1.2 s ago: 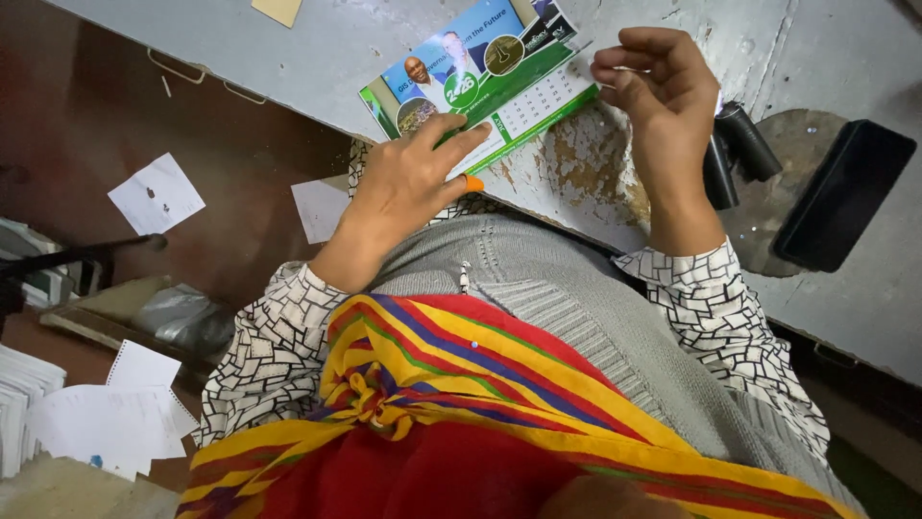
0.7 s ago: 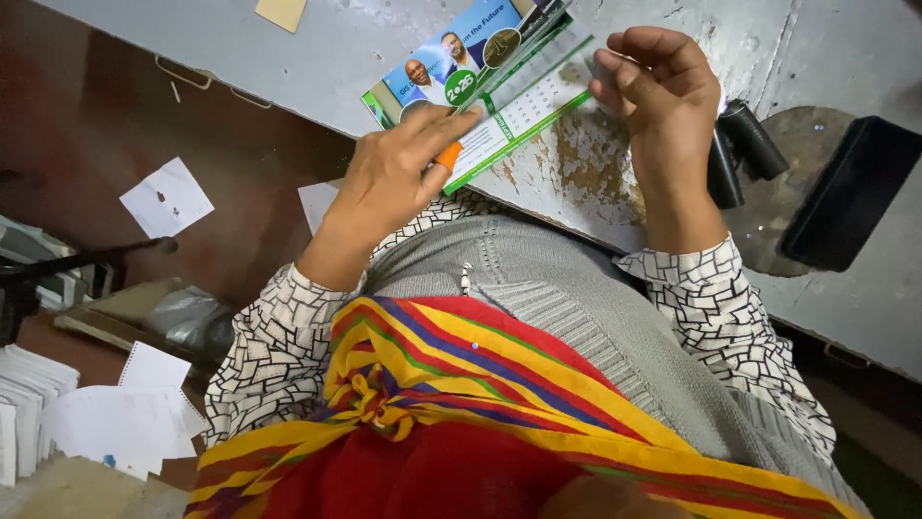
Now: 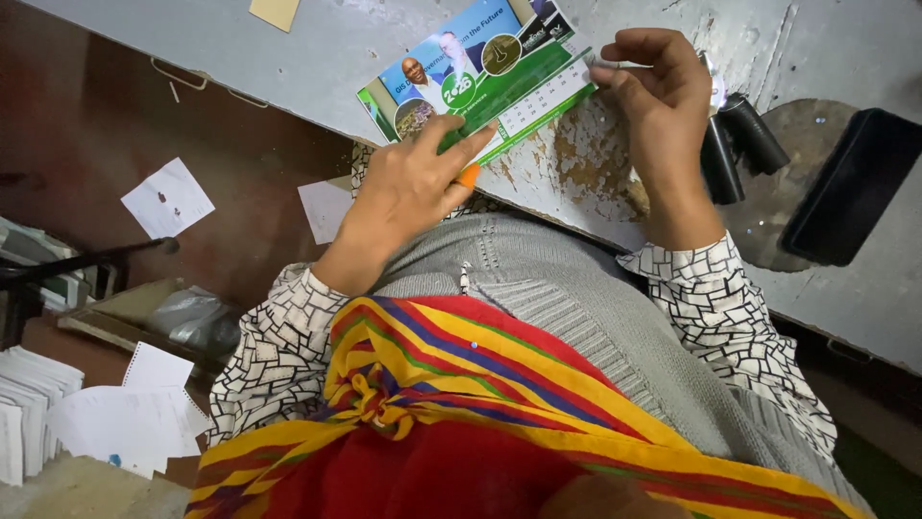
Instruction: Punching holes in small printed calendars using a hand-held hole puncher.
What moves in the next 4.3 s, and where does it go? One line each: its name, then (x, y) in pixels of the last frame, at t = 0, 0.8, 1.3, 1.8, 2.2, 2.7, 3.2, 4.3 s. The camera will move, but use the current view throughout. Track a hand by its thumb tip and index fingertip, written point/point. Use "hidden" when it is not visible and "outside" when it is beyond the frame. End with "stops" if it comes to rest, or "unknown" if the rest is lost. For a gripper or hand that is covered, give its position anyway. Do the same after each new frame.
green and blue printed calendar: (477, 92) (478, 90) (479, 90) (480, 89) (480, 90) (480, 88) (485, 87) (440, 95)
left hand: (472, 173)/(487, 125) (433, 139)/(474, 104) (436, 141)/(469, 102) (482, 165)/(493, 124) (455, 157)/(491, 114) (432, 151)/(478, 106) (438, 146)/(483, 107) (402, 185)/(394, 157)
right hand: (617, 74)/(621, 43) (618, 78)/(621, 46) (609, 77)/(620, 45) (615, 63)/(627, 34) (615, 59)/(633, 34) (620, 76)/(620, 47) (613, 78)/(616, 51) (541, 142)/(574, 95)

